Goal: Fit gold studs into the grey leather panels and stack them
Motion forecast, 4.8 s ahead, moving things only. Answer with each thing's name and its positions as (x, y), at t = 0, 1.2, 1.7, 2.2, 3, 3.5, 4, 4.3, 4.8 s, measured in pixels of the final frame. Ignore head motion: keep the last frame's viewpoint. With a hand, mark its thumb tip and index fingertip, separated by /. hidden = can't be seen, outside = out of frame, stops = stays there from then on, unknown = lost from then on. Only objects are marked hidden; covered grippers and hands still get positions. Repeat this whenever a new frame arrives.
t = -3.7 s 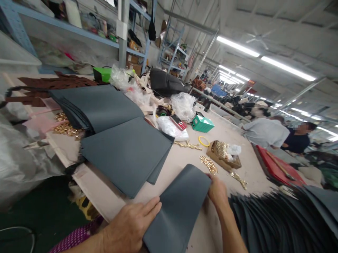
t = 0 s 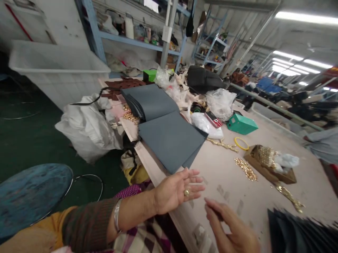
grey leather panel: (171, 139) (171, 139) (171, 139) (171, 139) (174, 174) (176, 174) (205, 190) stops
left hand: (187, 167)/(199, 174) (171, 164)/(180, 157) (172, 164)/(175, 152) (149, 160)/(150, 151) (162, 173)/(159, 182) (163, 175)/(168, 176) (171, 199)/(189, 183) (170, 199)/(189, 185) (171, 202)/(190, 186)
right hand: (203, 212)/(198, 202) (172, 176)/(172, 175) (169, 168)/(169, 167) (173, 146)/(172, 147) (173, 176)/(173, 182) (171, 174)/(172, 179) (208, 178)/(204, 177) (252, 180)/(250, 179) (252, 176)/(250, 178)

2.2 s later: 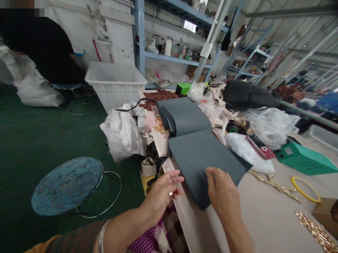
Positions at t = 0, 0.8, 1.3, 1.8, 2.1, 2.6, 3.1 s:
grey leather panel: (203, 160) (209, 216) (210, 215) outside outside (249, 252) outside
left hand: (180, 187)/(181, 174) (195, 212)/(189, 220) (197, 215)/(199, 215) (199, 247)/(225, 231) (199, 248)/(225, 234) (200, 252)/(226, 237) outside/(222, 245)
right hand: (209, 174)/(206, 174) (206, 216)/(204, 223) (205, 213)/(204, 219) (259, 238)/(249, 232) outside outside (233, 232)/(229, 235)

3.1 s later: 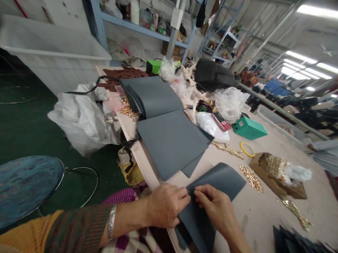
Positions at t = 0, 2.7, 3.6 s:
left hand: (180, 219)/(187, 202) (201, 190)/(209, 193) (152, 165)/(162, 166)

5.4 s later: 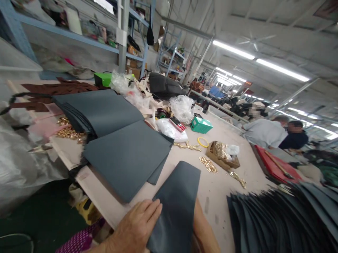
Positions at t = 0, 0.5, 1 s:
left hand: (136, 250)/(161, 208) (133, 252)/(160, 212) (156, 246)/(163, 217)
right hand: (178, 193)/(174, 193) (216, 174)/(215, 175) (216, 169)/(217, 169)

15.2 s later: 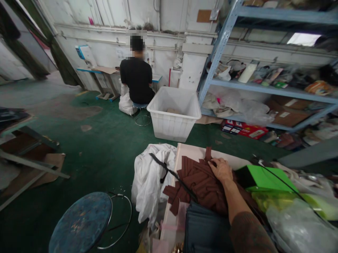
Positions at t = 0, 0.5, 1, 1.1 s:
pile of brown strips: (203, 184) (198, 186) (201, 192) (203, 193)
right hand: (210, 162)/(212, 161) (211, 171)/(212, 171) (211, 181)/(211, 179) (211, 180)/(211, 178)

